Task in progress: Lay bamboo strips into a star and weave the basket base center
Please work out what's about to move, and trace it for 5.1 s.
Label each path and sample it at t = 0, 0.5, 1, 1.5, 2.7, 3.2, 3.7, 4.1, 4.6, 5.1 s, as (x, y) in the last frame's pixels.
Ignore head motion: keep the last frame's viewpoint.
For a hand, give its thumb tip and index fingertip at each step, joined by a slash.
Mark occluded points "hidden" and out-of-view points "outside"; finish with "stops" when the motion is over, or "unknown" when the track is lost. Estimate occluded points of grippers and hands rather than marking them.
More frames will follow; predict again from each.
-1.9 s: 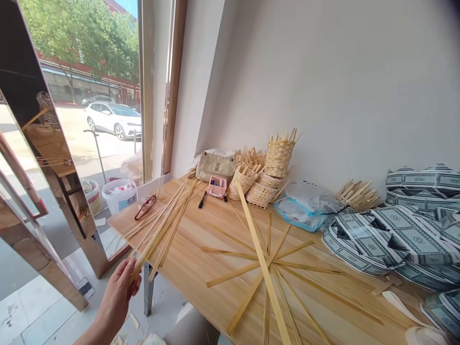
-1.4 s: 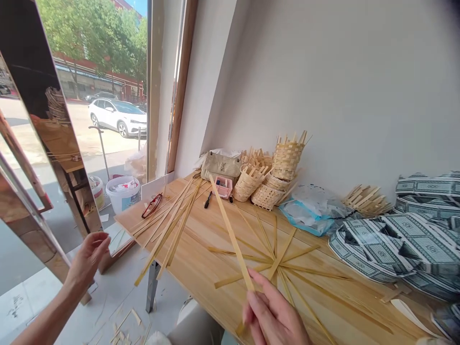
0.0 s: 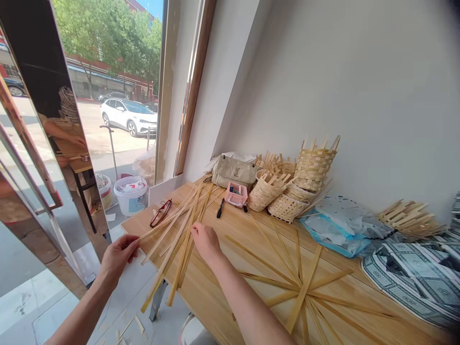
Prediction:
thin bamboo weaving strip: (167, 219) (173, 224) (179, 229) (182, 234) (197, 242) (272, 255) outside hidden outside hidden
thin bamboo weaving strip: (168, 221) (175, 225) (180, 231) (181, 234) (201, 243) (247, 271) outside hidden hidden hidden
left hand: (142, 239)/(141, 240) (143, 249)/(143, 249) (151, 262)/(155, 257) (152, 267)/(158, 262) (138, 269)/(141, 260) (281, 296)/(273, 263) outside unknown
right hand: (193, 230)/(189, 231) (176, 227)/(173, 222) (173, 230)/(177, 228) (174, 227)/(179, 231) (195, 233)/(197, 233) outside unknown

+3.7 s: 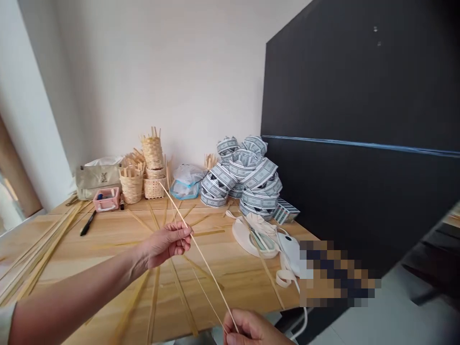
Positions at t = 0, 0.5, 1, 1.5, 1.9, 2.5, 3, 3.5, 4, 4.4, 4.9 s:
thin bamboo weaving strip: (198, 247) (264, 249) (269, 234) (296, 243) (301, 238) (215, 284) (219, 268) (222, 275) (220, 286) (208, 297) (210, 289)
thin bamboo weaving strip: (175, 266) (254, 257) (297, 259) (314, 264) (327, 260) (314, 287) stops
left hand: (192, 231)/(190, 233) (256, 230)/(254, 228) (252, 248)/(262, 249) (241, 254)/(249, 252) (228, 255)/(232, 253) (217, 268)/(221, 284) (157, 232)/(163, 231) (164, 243)/(172, 236) stops

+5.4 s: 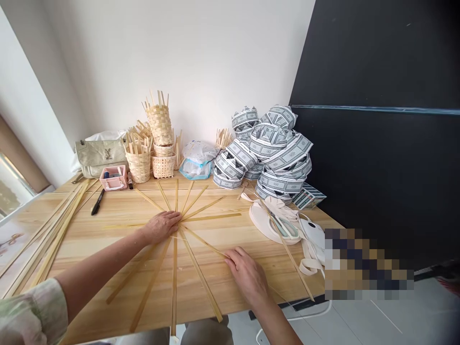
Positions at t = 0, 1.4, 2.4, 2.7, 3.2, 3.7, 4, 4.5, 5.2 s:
thin bamboo weaving strip: (231, 261) (235, 252) (214, 216) (212, 218) (213, 219) (213, 219) (220, 217) (166, 301) (163, 277)
right hand: (230, 258)/(223, 258) (232, 250)/(229, 251) (215, 220)/(204, 215) (210, 220)/(203, 220) (214, 223)/(205, 223) (214, 222)/(206, 222) (222, 222)/(211, 215) (174, 287)/(163, 281) (141, 283)/(144, 267)

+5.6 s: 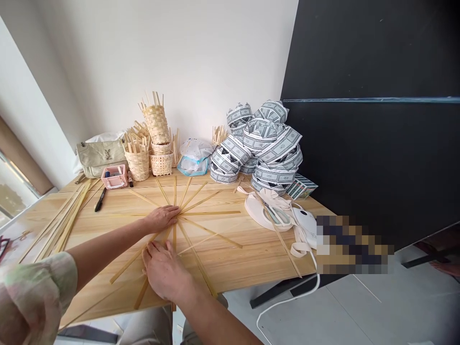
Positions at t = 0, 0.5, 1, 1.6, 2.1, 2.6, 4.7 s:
thin bamboo weaving strip: (164, 262) (182, 284) (188, 288) (204, 273) (201, 206) (200, 210) (208, 189)
right hand: (142, 268)/(144, 253) (170, 279)/(163, 261) (174, 283)/(167, 264) (190, 265)/(184, 249) (200, 208)/(194, 206) (196, 214)/(192, 210) (204, 193)/(201, 194)

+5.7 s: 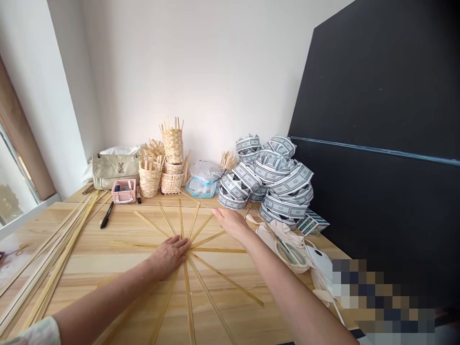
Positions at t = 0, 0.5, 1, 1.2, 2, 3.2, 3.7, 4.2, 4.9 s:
thin bamboo weaving strip: (221, 215) (199, 205) (191, 201) (188, 199) (197, 204) (208, 246) (204, 240) (198, 230) (216, 237)
flat bamboo spoke strip: (185, 262) (185, 262) (185, 262) (188, 251) (185, 247) (186, 261) stops
right hand: (215, 210)/(213, 218) (190, 204)/(189, 203) unknown

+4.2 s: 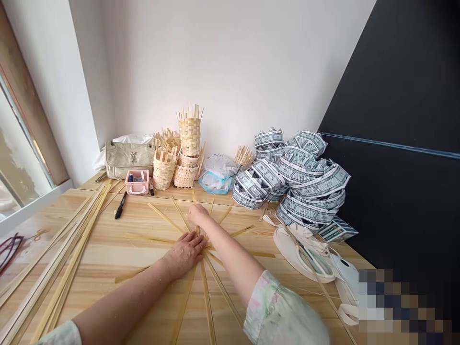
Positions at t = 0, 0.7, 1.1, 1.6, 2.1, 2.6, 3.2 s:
thin bamboo weaving strip: (212, 226) (233, 236) (238, 241) (237, 241) (241, 242) stops
right hand: (188, 216)/(188, 216) (190, 228)/(189, 230) (206, 232)/(204, 233) (207, 233)/(202, 233) (195, 230)/(192, 232) stops

